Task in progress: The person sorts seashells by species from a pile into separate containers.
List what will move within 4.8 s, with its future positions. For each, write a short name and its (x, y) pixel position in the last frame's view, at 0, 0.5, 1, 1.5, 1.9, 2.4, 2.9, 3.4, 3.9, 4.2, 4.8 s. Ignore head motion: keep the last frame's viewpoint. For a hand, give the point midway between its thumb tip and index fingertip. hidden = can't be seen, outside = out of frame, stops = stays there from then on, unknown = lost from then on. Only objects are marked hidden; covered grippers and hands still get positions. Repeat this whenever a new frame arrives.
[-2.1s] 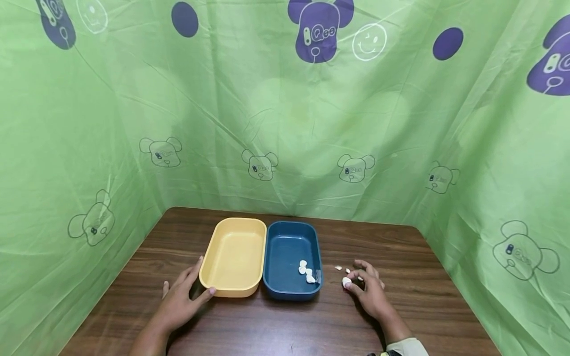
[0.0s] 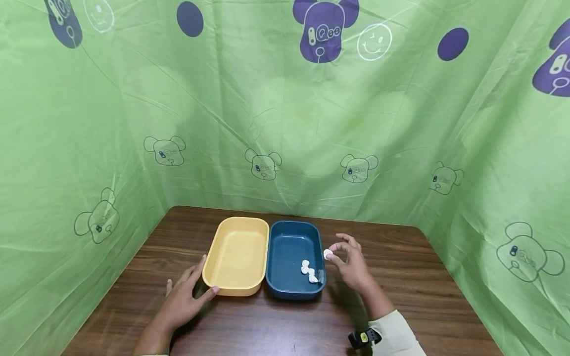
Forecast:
large white seashell: (328, 254) (317, 257) (310, 260) (303, 281) stops
right hand: (327, 257) (316, 259) (311, 260) (313, 259) (318, 259) (329, 260) (342, 261) (355, 261) (365, 266) (367, 270) (364, 281)

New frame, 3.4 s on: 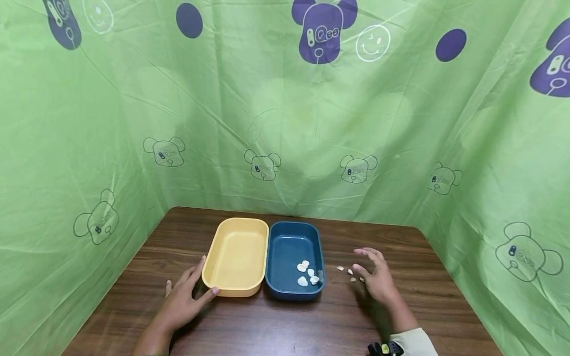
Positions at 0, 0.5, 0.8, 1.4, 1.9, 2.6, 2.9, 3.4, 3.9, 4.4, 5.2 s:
small round white seashell: (362, 279) (362, 279) (362, 279) (362, 279) (362, 279) (362, 277) (362, 275) (361, 268) (354, 258) (336, 251) (290, 246)
right hand: (355, 261) (364, 267) (366, 270) (364, 281) (361, 281) (361, 282) (362, 280) (362, 272) (356, 262) (335, 255) (289, 251)

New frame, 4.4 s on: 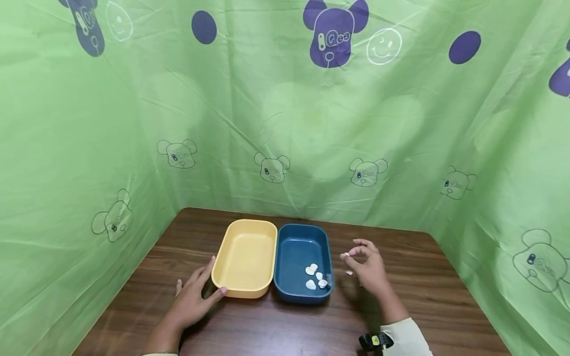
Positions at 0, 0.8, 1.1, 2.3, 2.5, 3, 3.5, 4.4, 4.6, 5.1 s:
small round white seashell: (345, 254) (299, 248) (286, 249) (271, 260) stops
right hand: (344, 258) (298, 253) (284, 253) (261, 256) (265, 255) (284, 253) (307, 254) (344, 264) (353, 266) (361, 271)

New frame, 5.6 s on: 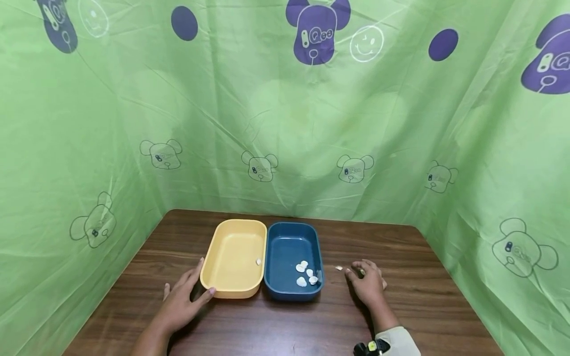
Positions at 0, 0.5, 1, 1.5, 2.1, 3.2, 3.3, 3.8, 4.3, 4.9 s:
small gray-white seashell: (347, 271) (348, 271) (348, 271) (349, 270) (349, 265) (314, 240) (310, 241) (284, 240) (266, 245) (255, 264)
right hand: (350, 270) (348, 274) (349, 275) (349, 273) (350, 269) (313, 243) (308, 243) (284, 244) (263, 249) (257, 250)

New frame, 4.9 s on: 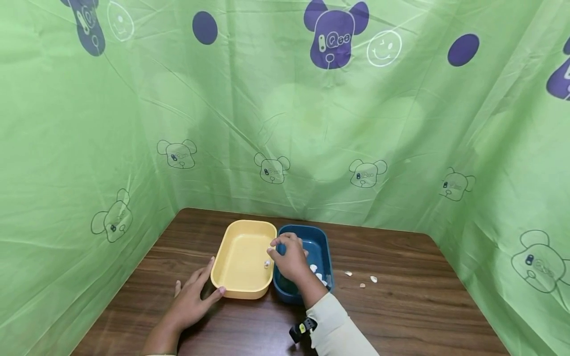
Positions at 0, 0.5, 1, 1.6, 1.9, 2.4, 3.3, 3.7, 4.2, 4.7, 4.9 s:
right hand: (267, 251) (279, 250) (299, 251) (319, 254) (334, 258) (350, 268) (349, 273) (348, 276) (351, 274) (354, 272) (355, 269)

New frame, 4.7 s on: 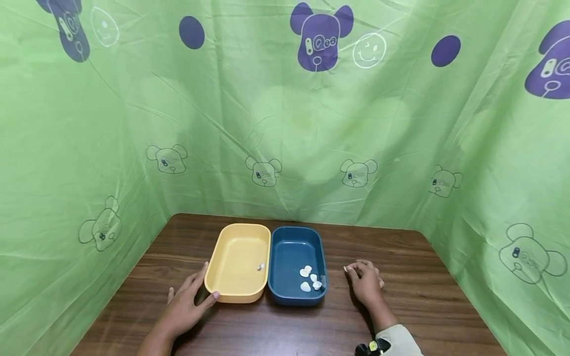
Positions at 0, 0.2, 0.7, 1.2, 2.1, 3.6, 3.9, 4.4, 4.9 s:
small pinkish seashell: (346, 268) (346, 265) (343, 254) (321, 243) (272, 245) (257, 273) stops
right hand: (348, 271) (349, 268) (344, 258) (322, 247) (272, 247) (301, 248) (317, 251) (349, 256) (363, 269)

